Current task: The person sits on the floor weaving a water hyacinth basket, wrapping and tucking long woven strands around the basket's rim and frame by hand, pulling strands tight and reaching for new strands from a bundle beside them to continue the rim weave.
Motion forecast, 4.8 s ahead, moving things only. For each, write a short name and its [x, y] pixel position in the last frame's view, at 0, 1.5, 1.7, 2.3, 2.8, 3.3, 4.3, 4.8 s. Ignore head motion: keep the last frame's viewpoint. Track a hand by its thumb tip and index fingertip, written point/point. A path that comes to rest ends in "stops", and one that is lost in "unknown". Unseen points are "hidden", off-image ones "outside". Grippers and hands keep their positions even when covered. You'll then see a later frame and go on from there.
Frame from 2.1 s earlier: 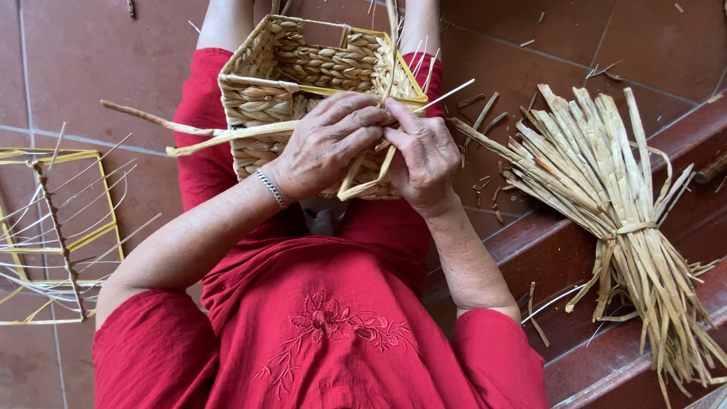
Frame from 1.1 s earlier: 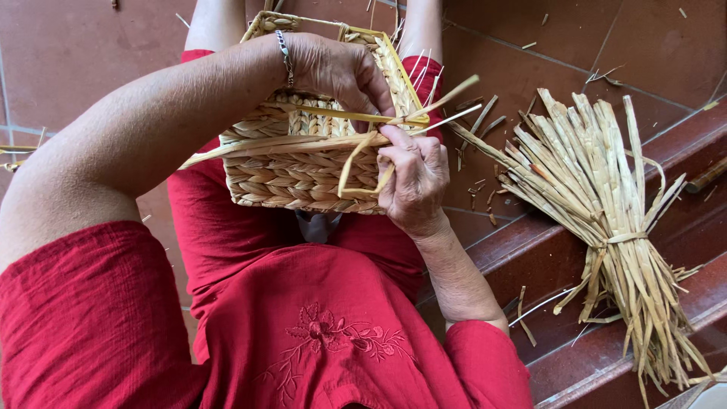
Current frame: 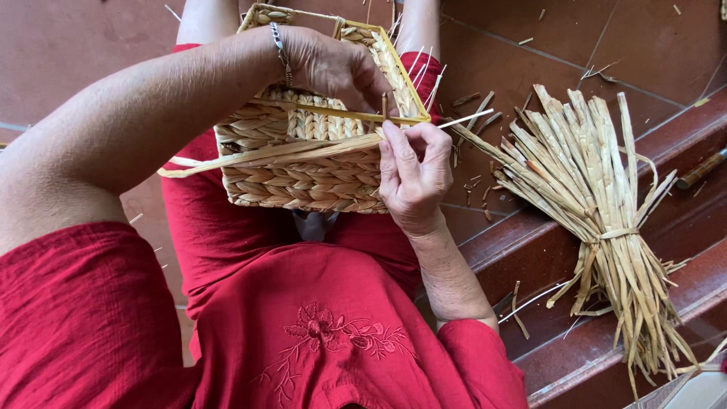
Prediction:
partly woven water hyacinth basket: [321, 116] [310, 119] [308, 121] [295, 132] [290, 147] [288, 145] [290, 138] [292, 139]
loose weaving strands on the basket rim: [295, 151] [286, 91] [280, 97] [277, 165] [299, 154] [296, 161] [261, 169] [219, 168]
left hand: [373, 124]/[397, 126] [273, 6]/[269, 6] [296, 36]/[294, 32] [319, 131]/[306, 115] [299, 152]/[321, 135] [302, 154]/[311, 130] [380, 298]/[382, 284] [324, 142]/[313, 138]
right hand: [379, 139]/[388, 121] [378, 81]/[384, 73] [380, 77]/[386, 61] [441, 139]/[441, 132] [382, 164]/[401, 130] [359, 159]/[391, 119] [346, 135]/[353, 139] [363, 131]/[380, 136]

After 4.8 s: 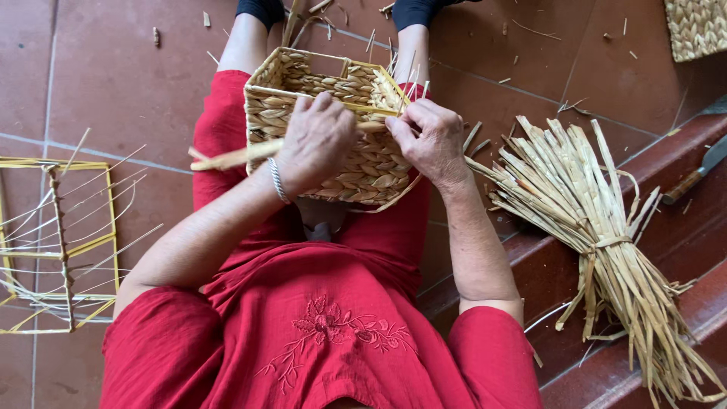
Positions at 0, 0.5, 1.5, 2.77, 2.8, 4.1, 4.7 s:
partly woven water hyacinth basket: [329, 127] [326, 127] [320, 142] [314, 146] [313, 147] [312, 149] [309, 142]
loose weaving strands on the basket rim: [267, 149] [260, 117] [362, 166] [258, 150] [256, 150] [250, 153] [252, 147]
left hand: [355, 134]/[346, 129] [348, 112]/[349, 94] [383, 146]/[389, 121] [386, 138]/[394, 123] [387, 137]/[394, 122] [374, 133]/[380, 101] [364, 144]/[352, 132]
right hand: [390, 119]/[404, 123] [388, 120]/[403, 130] [374, 183]/[386, 187] [382, 171]/[386, 161] [382, 171]/[385, 160] [381, 157]/[384, 156] [385, 154]/[387, 145]

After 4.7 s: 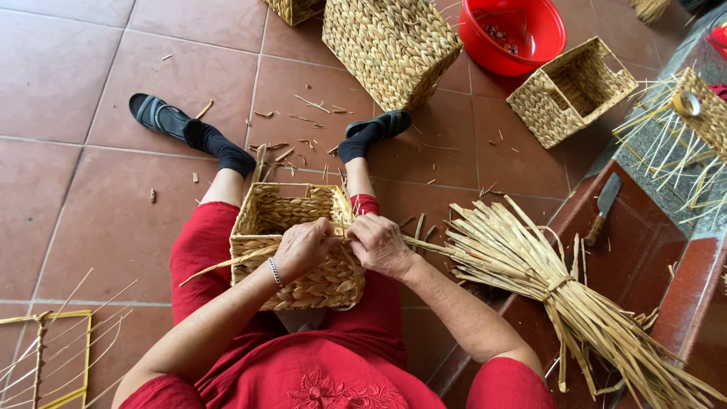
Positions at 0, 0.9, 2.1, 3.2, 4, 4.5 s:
partly woven water hyacinth basket: [295, 245] [295, 245] [291, 243] [298, 235] [297, 229] [299, 226]
loose weaving strands on the basket rim: [250, 257] [329, 242] [305, 183] [354, 230] [356, 207] [358, 215]
left hand: [338, 241]/[327, 234] [335, 229]/[328, 229] [340, 225]/[341, 222] [334, 233]/[342, 214] [346, 211]/[343, 204] [347, 202]/[343, 195]
right hand: [355, 242]/[355, 234] [342, 246]/[339, 231] [299, 215]/[309, 213] [367, 239]/[369, 234] [354, 206]/[368, 208] [365, 208]/[368, 211]

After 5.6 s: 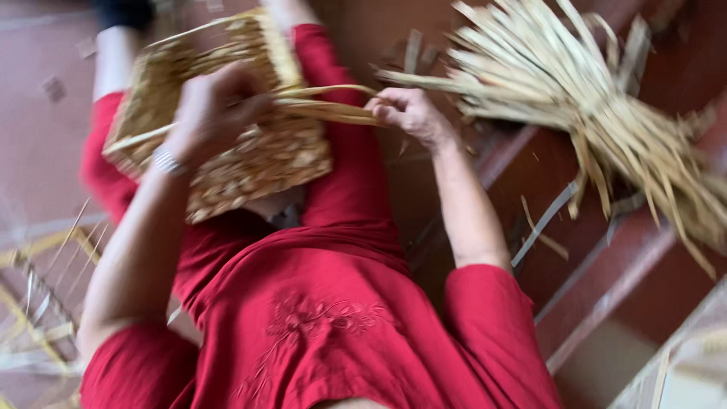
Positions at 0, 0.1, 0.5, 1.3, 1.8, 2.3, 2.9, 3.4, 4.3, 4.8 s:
partly woven water hyacinth basket: [222, 119] [221, 118] [231, 115] [235, 113] [227, 116] [221, 113] [205, 107] [205, 106] [207, 109] [212, 112]
loose weaving strands on the basket rim: [324, 108] [329, 112] [321, 116] [319, 117] [317, 115] [324, 110] [346, 131] [339, 136] [335, 140] [312, 106]
single long dried hyacinth strand: hidden hidden hidden [516, 118] [459, 127] [362, 4] outside [393, 86] [387, 28] [353, 66]
left hand: [265, 95]/[260, 91] [265, 103]/[260, 97] [249, 112]/[240, 109] [243, 111]/[235, 109] [243, 112]/[236, 106] [251, 100]/[244, 91] [262, 111]/[255, 97] [268, 122]/[268, 111] [271, 94]/[264, 89] [272, 83]/[267, 66]
right hand: [374, 109]/[372, 109] [395, 117]/[395, 111] [460, 114]/[458, 112] [471, 112]/[474, 105] [346, 94]/[345, 59] outside [225, 37]/[215, 17] [288, 83]/[304, 75] [285, 93]/[294, 81] [322, 139]/[329, 91]

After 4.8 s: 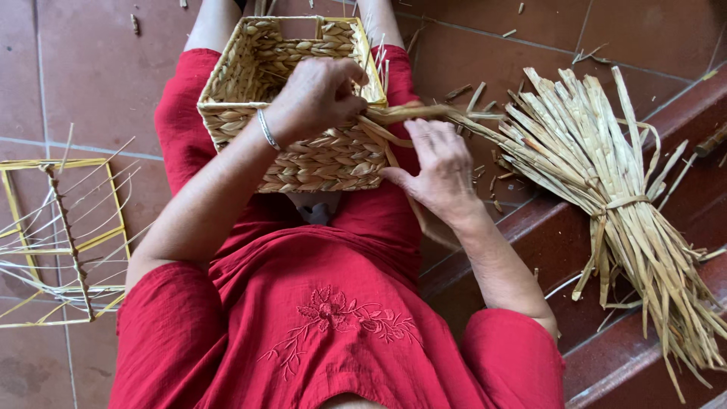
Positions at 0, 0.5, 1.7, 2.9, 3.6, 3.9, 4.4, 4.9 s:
partly woven water hyacinth basket: [295, 108] [296, 108] [299, 105] [291, 118] stops
loose weaving strands on the basket rim: [389, 134] [410, 145] [369, 140] [367, 115] [364, 117] [360, 114] [380, 123] [384, 122]
single long dried hyacinth strand: [437, 111] [446, 116] [458, 149] [461, 150] [476, 137] [459, 158] [458, 154] [463, 150]
left hand: [359, 101]/[360, 85] [363, 106]/[364, 104] [354, 100]/[372, 102] [377, 98]/[373, 100] [363, 92]/[366, 99] [364, 85]/[366, 94] [378, 106]/[380, 108] [372, 115]/[374, 111]
right hand: [387, 166]/[411, 127] [468, 173]/[469, 165] [372, 135]/[372, 117] [390, 105]/[382, 100] [376, 108]/[375, 95] [379, 104]/[382, 102] [406, 78]/[405, 93] [422, 60]/[424, 75]

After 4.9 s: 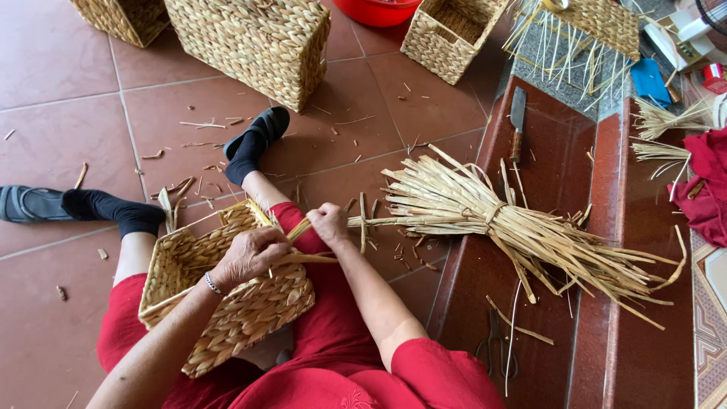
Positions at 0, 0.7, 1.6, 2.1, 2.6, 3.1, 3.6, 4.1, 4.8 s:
partly woven water hyacinth basket: [227, 286] [227, 284] [232, 278] [229, 276] [229, 277] [225, 276] [224, 275] [223, 275] [178, 295]
loose weaving strands on the basket rim: [298, 250] [300, 251] [311, 249] [309, 253] [310, 255] [300, 248] [310, 234] [303, 233] [185, 263]
single long dried hyacinth strand: [361, 239] [360, 237] [354, 241] [355, 230] [357, 226] [323, 224] [347, 208] [334, 221] [186, 240]
left hand: [286, 249]/[287, 246] [289, 247]/[292, 242] [255, 237]/[258, 236] [284, 257]/[274, 255] [286, 254]/[272, 255] [284, 288]/[285, 268] [290, 251]/[282, 249] [287, 230]/[273, 243] [103, 302]/[111, 300]
right hand: [302, 201]/[309, 209] [302, 189]/[311, 191] [397, 190]/[407, 182] [296, 239]/[301, 233] [308, 238]/[315, 237] [314, 260]/[312, 240] [321, 224]/[326, 222] [312, 225]/[320, 226] [232, 223]/[238, 211]

